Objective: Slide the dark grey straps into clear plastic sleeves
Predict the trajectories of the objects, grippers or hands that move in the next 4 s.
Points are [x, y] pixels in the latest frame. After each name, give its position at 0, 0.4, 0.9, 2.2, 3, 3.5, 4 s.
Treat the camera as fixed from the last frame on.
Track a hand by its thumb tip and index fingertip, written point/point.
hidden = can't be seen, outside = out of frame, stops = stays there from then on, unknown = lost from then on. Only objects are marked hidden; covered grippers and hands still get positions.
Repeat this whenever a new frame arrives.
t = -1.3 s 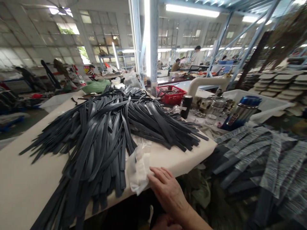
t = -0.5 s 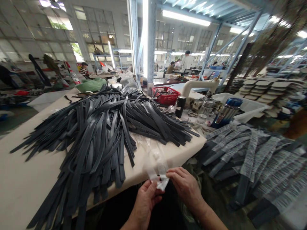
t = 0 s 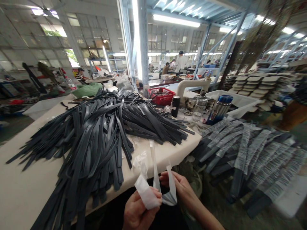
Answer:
clear plastic sleeve: [168, 197] [161, 192] [154, 168] [165, 198] [166, 200] [170, 193] [181, 219]
clear plastic sleeve: [145, 187] [133, 187] [115, 144] hidden hidden hidden hidden
left hand: [157, 207]/[161, 201] [140, 198]/[143, 194] [104, 140]/[107, 140] [166, 202]/[167, 204] outside outside outside
right hand: [168, 174]/[161, 176] [159, 171]/[154, 173] [175, 171]/[172, 170] [161, 166]/[155, 170] [168, 151]/[165, 153] [178, 151]/[176, 152] [208, 222]/outside

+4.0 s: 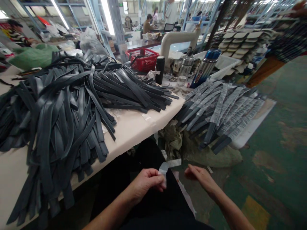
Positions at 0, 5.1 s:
clear plastic sleeve: [166, 168] [172, 155]
left hand: [165, 177]/[164, 183] [174, 154]/[174, 156]

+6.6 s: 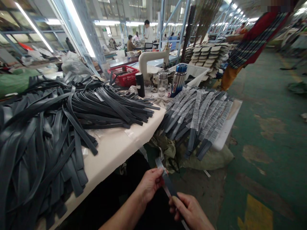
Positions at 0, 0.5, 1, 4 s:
clear plastic sleeve: [161, 167] [163, 170] [167, 170] [178, 211]
dark grey strap: [175, 195] [172, 196] [178, 202] [174, 220]
left hand: [167, 172]/[169, 175] [166, 173]/[169, 176] [169, 174]/[173, 179] [165, 193]/[171, 195]
right hand: [171, 192]/[170, 204] [168, 189]/[166, 203] [170, 186]/[168, 199] outside/[173, 202]

